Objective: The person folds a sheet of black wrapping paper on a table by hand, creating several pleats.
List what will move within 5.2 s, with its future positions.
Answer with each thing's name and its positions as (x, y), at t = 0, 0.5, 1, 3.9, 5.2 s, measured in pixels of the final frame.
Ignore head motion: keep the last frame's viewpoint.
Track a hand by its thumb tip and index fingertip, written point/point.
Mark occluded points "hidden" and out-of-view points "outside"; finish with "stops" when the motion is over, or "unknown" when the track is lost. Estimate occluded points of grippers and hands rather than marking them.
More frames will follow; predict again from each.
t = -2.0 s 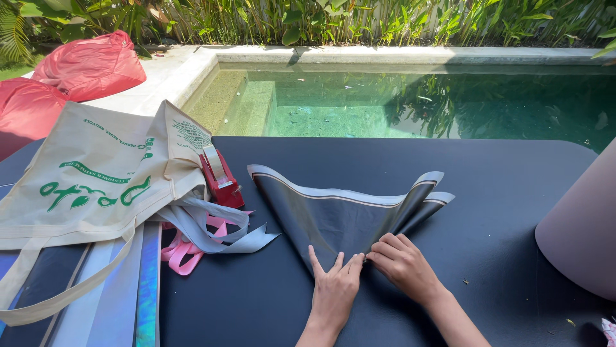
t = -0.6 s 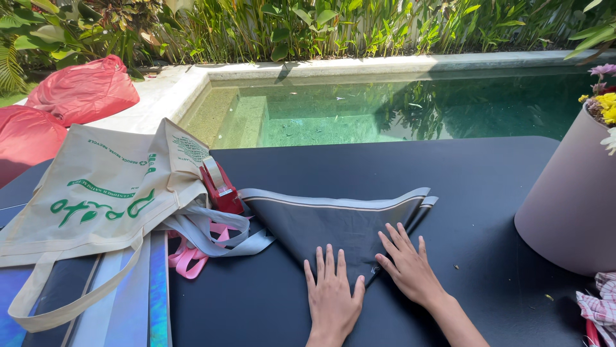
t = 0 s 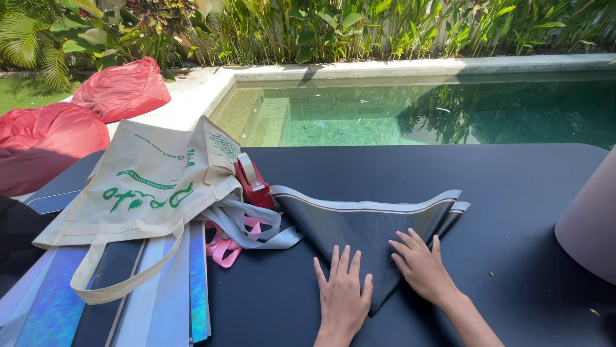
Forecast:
black wrapping paper sheet with grey border: (111, 284) (111, 284) (111, 284) (175, 303) (373, 268)
left hand: (370, 277)/(358, 252) (326, 283)/(331, 265) (182, 303)/(184, 286) unknown
right hand: (395, 257)/(389, 244) (365, 251)/(357, 247) (334, 253)/(324, 254) outside (522, 234)/(527, 229)

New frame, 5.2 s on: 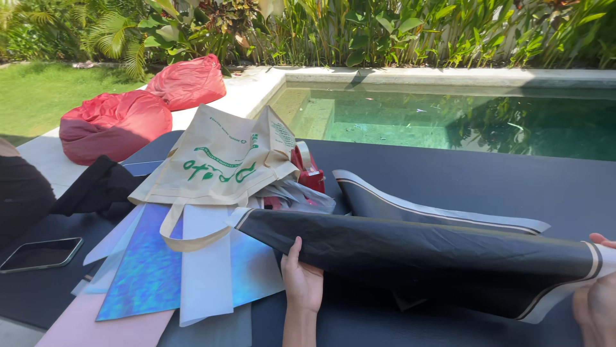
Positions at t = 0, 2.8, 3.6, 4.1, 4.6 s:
black wrapping paper sheet with grey border: (419, 260) (451, 270) (471, 269) (443, 237) (464, 242)
left hand: (295, 238)/(297, 225) outside/(587, 319) (365, 249)/(372, 240) (304, 270)/(291, 269) (393, 273)/(400, 254)

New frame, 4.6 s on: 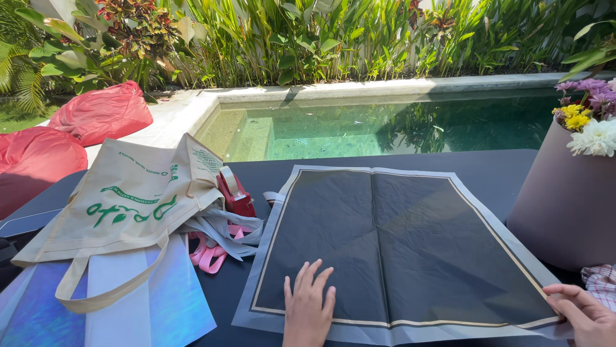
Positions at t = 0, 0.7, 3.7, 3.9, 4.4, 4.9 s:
black wrapping paper sheet with grey border: (380, 241) (398, 250) (374, 243) stops
left hand: (320, 284)/(325, 264) (366, 318)/(355, 298) (354, 327)/(348, 320) (345, 320)/(345, 316) (337, 257)/(332, 242) (340, 264)/(329, 245)
right hand: (550, 297)/(542, 293) (574, 240)/(574, 212) (371, 244)/(380, 226) (372, 243)/(382, 225) (377, 242)/(386, 225) (414, 244)/(418, 230)

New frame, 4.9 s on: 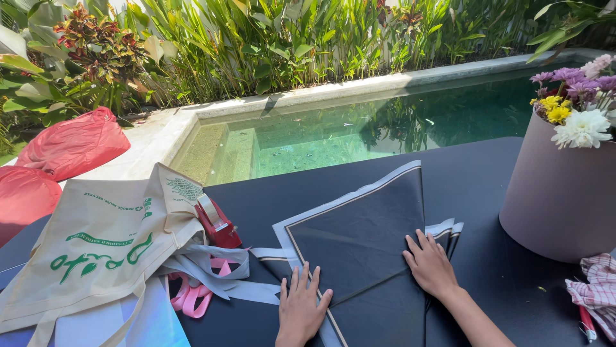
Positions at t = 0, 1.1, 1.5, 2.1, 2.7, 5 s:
black wrapping paper sheet with grey border: (364, 255) (368, 263) (383, 248) (384, 244) (380, 251) (365, 246)
left hand: (332, 288)/(319, 267) (327, 284)/(317, 267) (304, 278)/(315, 283) (304, 286)/(309, 289) (305, 283)/(303, 283) unknown
right hand: (406, 252)/(408, 237) (428, 307)/(412, 308) (444, 275)/(439, 277) (448, 253)/(446, 265) (439, 246)/(446, 259) (423, 236)/(410, 223)

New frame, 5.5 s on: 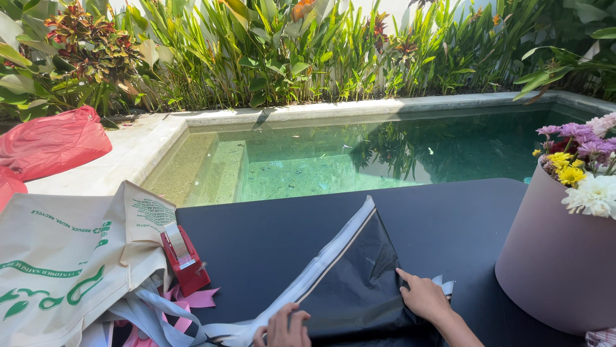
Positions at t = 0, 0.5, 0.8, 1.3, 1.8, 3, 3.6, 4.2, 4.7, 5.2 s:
black wrapping paper sheet with grey border: (443, 287) (443, 287) (443, 287) (443, 287) (443, 287) (443, 287) (443, 287) (443, 287) (443, 287) (275, 338)
black wrapping paper sheet with grey border: (346, 289) (339, 288) (344, 283) (337, 282) (331, 286) (340, 286) (338, 289) (337, 290) (344, 286) (346, 280)
left hand: (302, 336)/(304, 321) (366, 333)/(368, 332) (381, 339)/(355, 312) (340, 333)/(309, 308) (343, 339)/(351, 326) outside/(354, 339) outside/(358, 341) outside/(359, 342) outside/(337, 324) outside
right hand: (409, 287)/(398, 269) (409, 288)/(400, 278) (406, 301)/(402, 276) (374, 329)/(391, 304) (367, 333)/(378, 308) (415, 263)/(431, 260) (422, 272)/(430, 264) (409, 273)/(423, 260) outside outside

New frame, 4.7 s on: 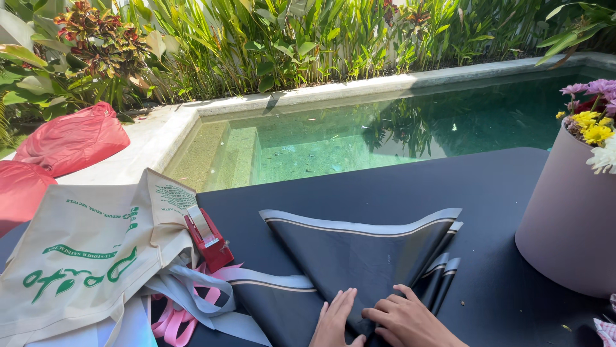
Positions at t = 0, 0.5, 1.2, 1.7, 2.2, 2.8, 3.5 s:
black wrapping paper sheet with grey border: (284, 308) (299, 312) (282, 273) (378, 310) stops
black wrapping paper sheet with grey border: (361, 258) (363, 253) (358, 259) (347, 264) (338, 260) (326, 260) (322, 261)
left hand: (360, 345)/(355, 295) (352, 338)/(351, 333) (344, 310)/(343, 295) (352, 323)/(341, 300) (357, 324)/(332, 296) (347, 318)/(326, 295) (348, 320)/(324, 293)
right hand: (380, 324)/(367, 316) (367, 318)/(369, 318) (368, 320)/(367, 323) (376, 305)/(366, 297) (411, 275)/(401, 270) (406, 283)/(381, 274) (407, 282)/(379, 270)

